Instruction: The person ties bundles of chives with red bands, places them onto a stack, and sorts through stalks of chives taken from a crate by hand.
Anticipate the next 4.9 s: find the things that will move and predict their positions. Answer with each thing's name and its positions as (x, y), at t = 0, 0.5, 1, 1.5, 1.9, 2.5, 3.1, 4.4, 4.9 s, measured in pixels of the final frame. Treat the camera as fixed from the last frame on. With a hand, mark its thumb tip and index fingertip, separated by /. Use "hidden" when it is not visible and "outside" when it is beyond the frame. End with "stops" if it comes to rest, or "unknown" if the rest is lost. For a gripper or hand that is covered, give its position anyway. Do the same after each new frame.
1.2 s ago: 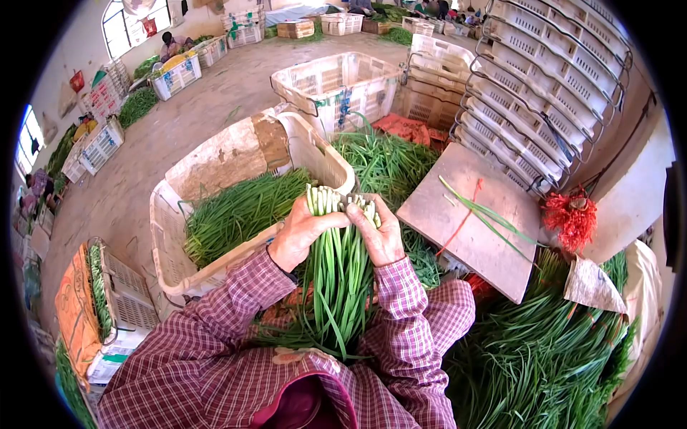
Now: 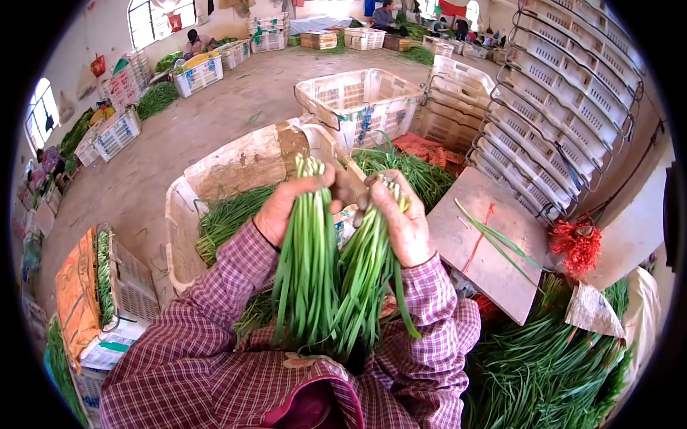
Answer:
bunch of green chives: (333, 257) (329, 283) (331, 285) (324, 283) (314, 258) (299, 229) (303, 225) (289, 218) (285, 221)
single chive leaf: hidden hidden hidden (354, 234) (401, 241) hidden hidden hidden hidden
left hand: (324, 179)/(322, 186) (327, 217)/(345, 213) (338, 244)/(355, 227) (329, 234)/(342, 226) (289, 194)/(297, 185) (288, 169)/(294, 157) (319, 194)/(324, 182) (283, 156)/(289, 145) (292, 173)/(296, 161)
right hand: (374, 183)/(366, 179) (343, 217)/(358, 199) (337, 220)/(354, 192) (350, 255)/(362, 244) (453, 225)/(451, 225) (350, 220)/(365, 209) (342, 206)/(335, 210) (322, 217)/(331, 212) (363, 211)/(354, 207)

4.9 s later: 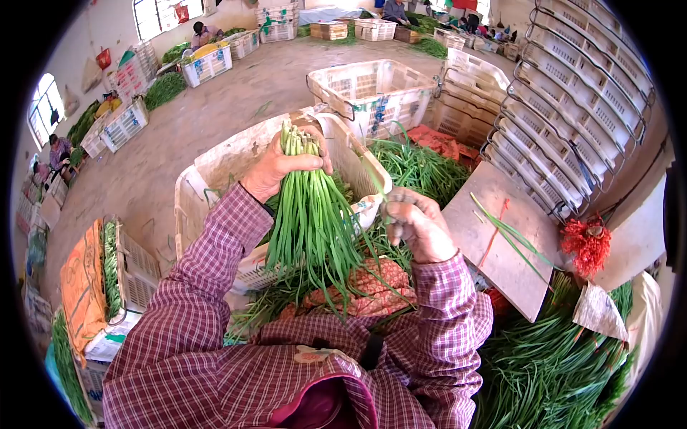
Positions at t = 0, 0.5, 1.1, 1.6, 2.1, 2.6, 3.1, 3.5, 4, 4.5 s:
bunch of green chives: (308, 212) (316, 217) (323, 229) (334, 235) (332, 236) (366, 236) (371, 294) (369, 292) (362, 287) (364, 286)
left hand: (317, 162)/(321, 149) (338, 166)/(339, 151) (351, 172)/(351, 158) (359, 178)/(366, 167) (360, 201)/(363, 180) (438, 294)/(440, 289) (410, 370)/(417, 362) (409, 367)/(412, 361) (404, 364)/(401, 362) (405, 368)/(405, 361)
right hand: (391, 203)/(381, 198) (341, 214)/(351, 205) (343, 207)/(359, 190) (371, 177)/(372, 185) (441, 152)/(435, 153) (408, 261)/(416, 230) (449, 283)/(449, 277) (408, 280)/(408, 277) (386, 269)/(394, 268) (375, 231)/(379, 226)

